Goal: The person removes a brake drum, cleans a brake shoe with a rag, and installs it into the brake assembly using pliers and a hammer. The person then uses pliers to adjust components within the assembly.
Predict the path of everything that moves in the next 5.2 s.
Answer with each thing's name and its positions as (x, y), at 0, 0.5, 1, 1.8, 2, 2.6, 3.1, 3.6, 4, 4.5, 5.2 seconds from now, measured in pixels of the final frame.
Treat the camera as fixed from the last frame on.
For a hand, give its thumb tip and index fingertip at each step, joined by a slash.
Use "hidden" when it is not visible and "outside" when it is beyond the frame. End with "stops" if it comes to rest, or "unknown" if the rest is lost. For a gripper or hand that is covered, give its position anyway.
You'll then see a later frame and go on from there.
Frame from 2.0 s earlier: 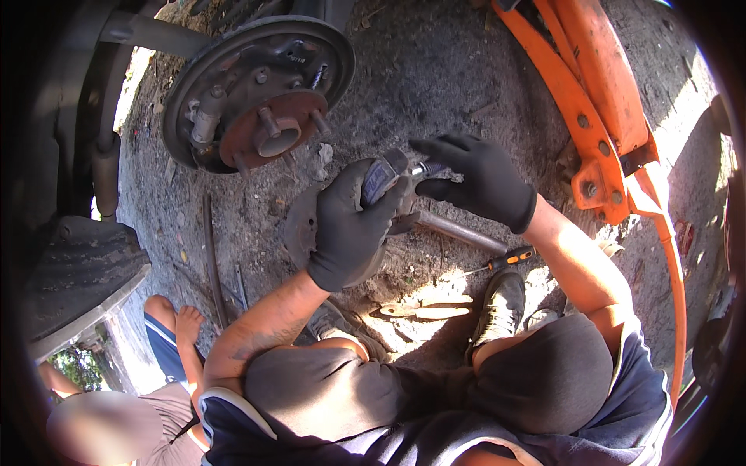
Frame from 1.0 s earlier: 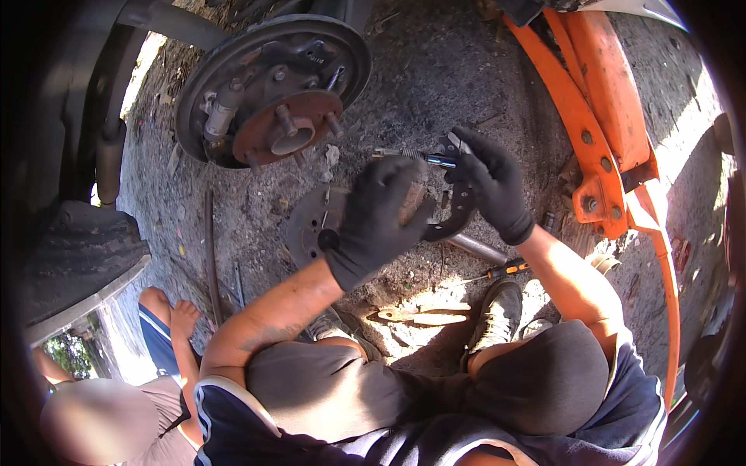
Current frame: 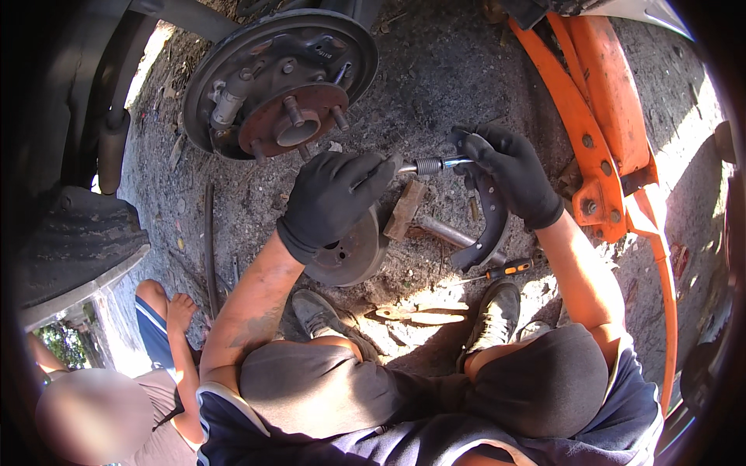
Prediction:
curved brake shoe with adjuster and spring: (493, 214) (494, 223) (490, 221) (491, 184) (493, 175) (489, 184) (492, 186) (497, 193) (506, 205) (506, 204) (498, 201)
left hand: (375, 189)/(386, 163) (378, 189)/(383, 180) (386, 196)/(386, 187) (399, 186)/(392, 163) (385, 174)/(389, 163) (390, 163)/(404, 188) (402, 172)/(413, 180) (394, 190)/(407, 184) (396, 205)/(407, 186) (385, 189)/(393, 170) (382, 168)/(394, 185)
right hand: (469, 143)/(454, 140) (458, 154)/(448, 160) (456, 160)/(447, 158) (479, 146)/(469, 116) (484, 141)/(475, 103) (481, 157)/(469, 109) (480, 148)/(471, 113) (486, 136)/(469, 112) (474, 161)/(460, 129) (472, 161)/(457, 130) (471, 168)/(461, 126)

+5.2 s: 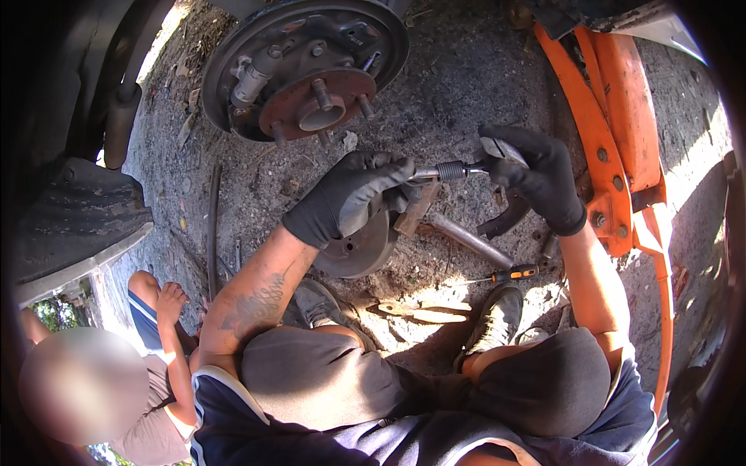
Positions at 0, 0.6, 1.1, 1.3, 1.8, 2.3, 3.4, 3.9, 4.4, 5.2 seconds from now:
curved brake shoe with adjuster and spring: (515, 205) (508, 196) (497, 191) (489, 197) (481, 205) (503, 185) (493, 163) (487, 166) (493, 167) (433, 129)
parking brake cable with coil spring: (371, 61) (371, 61) (371, 61) (371, 61) (371, 61) (371, 61) (374, 126) (374, 122) (373, 119) (375, 115)
left hand: (402, 161)/(412, 180) (403, 156)/(414, 174) (434, 177)/(429, 154) (427, 180)/(424, 162) (423, 194)/(424, 161) (337, 177)/(333, 171) (338, 122)/(344, 117) (338, 124)/(340, 110) (340, 118)/(337, 104) (349, 115)/(348, 103)
right hand: (491, 170)/(484, 127) (498, 145)/(487, 120) (499, 123)/(480, 131) (480, 139)/(473, 145) (468, 158)/(463, 158) (499, 138)/(493, 126) (514, 92)/(498, 98) (505, 93)/(492, 98) (513, 101)/(500, 88) (479, 65)/(457, 79)

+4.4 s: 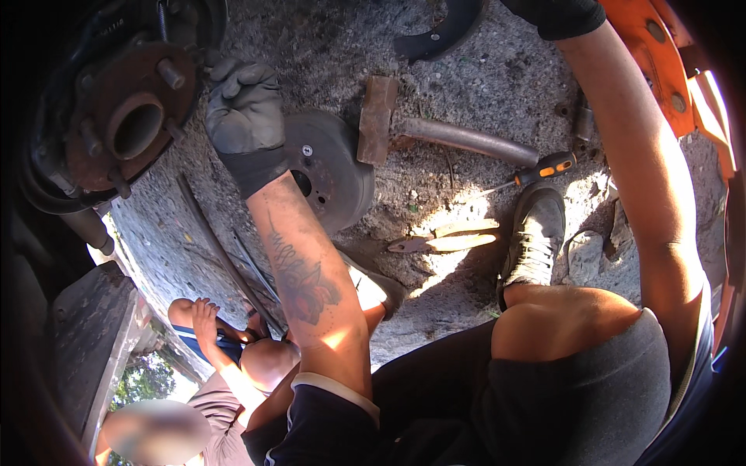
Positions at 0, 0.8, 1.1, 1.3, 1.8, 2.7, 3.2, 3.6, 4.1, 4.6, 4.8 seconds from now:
curved brake shoe with adjuster and spring: (451, 28) (302, 19) (288, 16) (280, 14) (295, 10) (192, 0) hidden hidden outside outside (115, 13)
parking brake cable with coil spring: (207, 70) (200, 66) (182, 68) hidden hidden hidden hidden hidden hidden hidden hidden
left hand: (218, 77)/(202, 67) (221, 68)/(223, 52) (219, 68)/(225, 49) (223, 69)/(228, 54) (219, 66)/(223, 45) (80, 101)/(71, 63) (82, 143)/(65, 107) (81, 133)/(71, 99) (69, 214)/(80, 197) (79, 173)/(107, 172) (76, 173)/(99, 167)

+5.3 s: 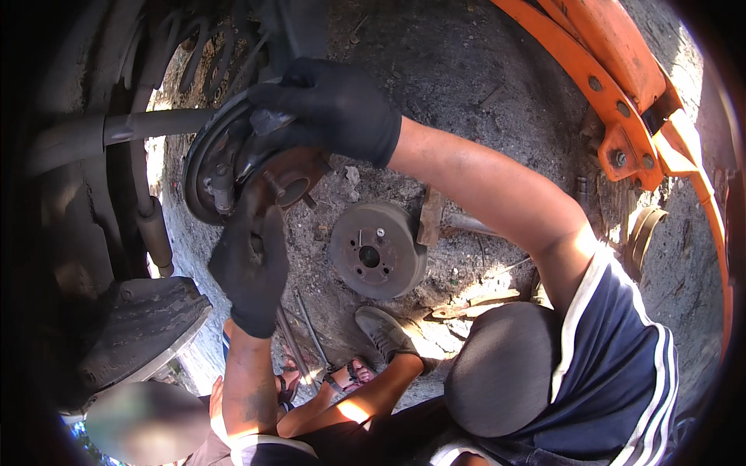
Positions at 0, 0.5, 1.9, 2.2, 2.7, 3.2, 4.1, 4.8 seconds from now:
curved brake shoe with adjuster and spring: (268, 122) (278, 121) (287, 110) (305, 103) (281, 118) (283, 110) (285, 104) (284, 102)
left hand: (265, 212)/(256, 193) (231, 219)/(255, 217) (255, 158)/(257, 136) (260, 144)/(264, 120) (231, 198)/(225, 212) (241, 207)/(259, 213) (244, 201)/(264, 201) (245, 199)/(263, 198)
right hand: (279, 142)/(261, 97) (277, 148)/(266, 109) (330, 114)/(328, 82) (350, 128)/(353, 115) (335, 128)/(336, 125) (334, 114)/(342, 111) stops

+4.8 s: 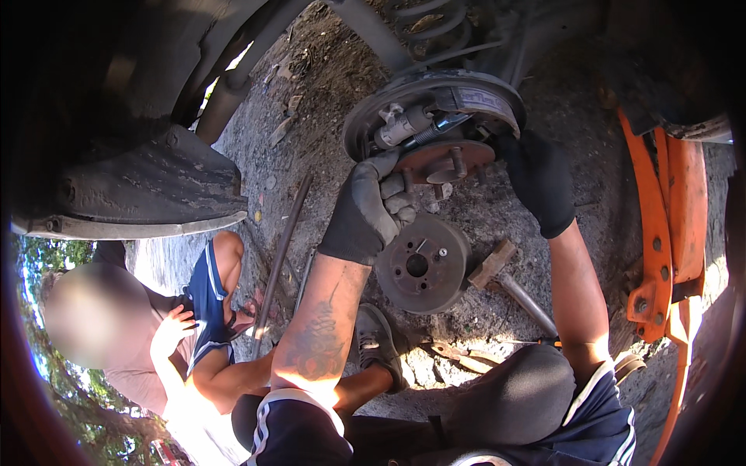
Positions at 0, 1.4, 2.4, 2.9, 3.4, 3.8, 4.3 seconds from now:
left hand: (381, 147)/(399, 159) (386, 155)/(397, 159) (390, 158)/(403, 174) (400, 154)/(405, 165) (392, 155)/(400, 162) (381, 162)/(386, 158) (489, 120)/(480, 87)
right hand: (507, 143)/(512, 145) (498, 124)/(485, 92) (512, 139)/(520, 144) (513, 142)/(523, 147) (515, 138)/(520, 128) (510, 120)/(509, 100) (494, 117)/(491, 103)

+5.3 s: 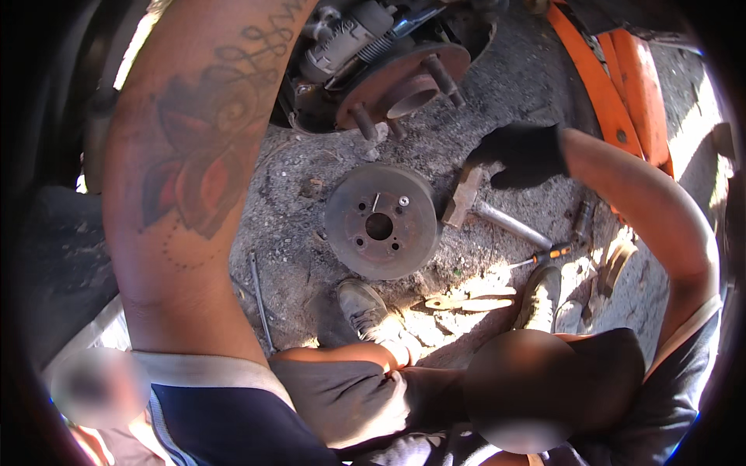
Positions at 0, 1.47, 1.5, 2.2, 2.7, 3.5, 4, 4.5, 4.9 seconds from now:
curved brake shoe with adjuster and spring: hidden outside outside outside (489, 6) (477, 9) hidden hidden hidden
left hand: (467, 1)/outside (459, 16)/outside (456, 16)/outside (464, 12)/outside (481, 19)/outside (473, 3)/outside unknown
right hand: (495, 185)/(465, 166) outside outside outside outside outside (495, 33)/(481, 31) (487, 42)/(482, 39) (464, 41)/(467, 35)

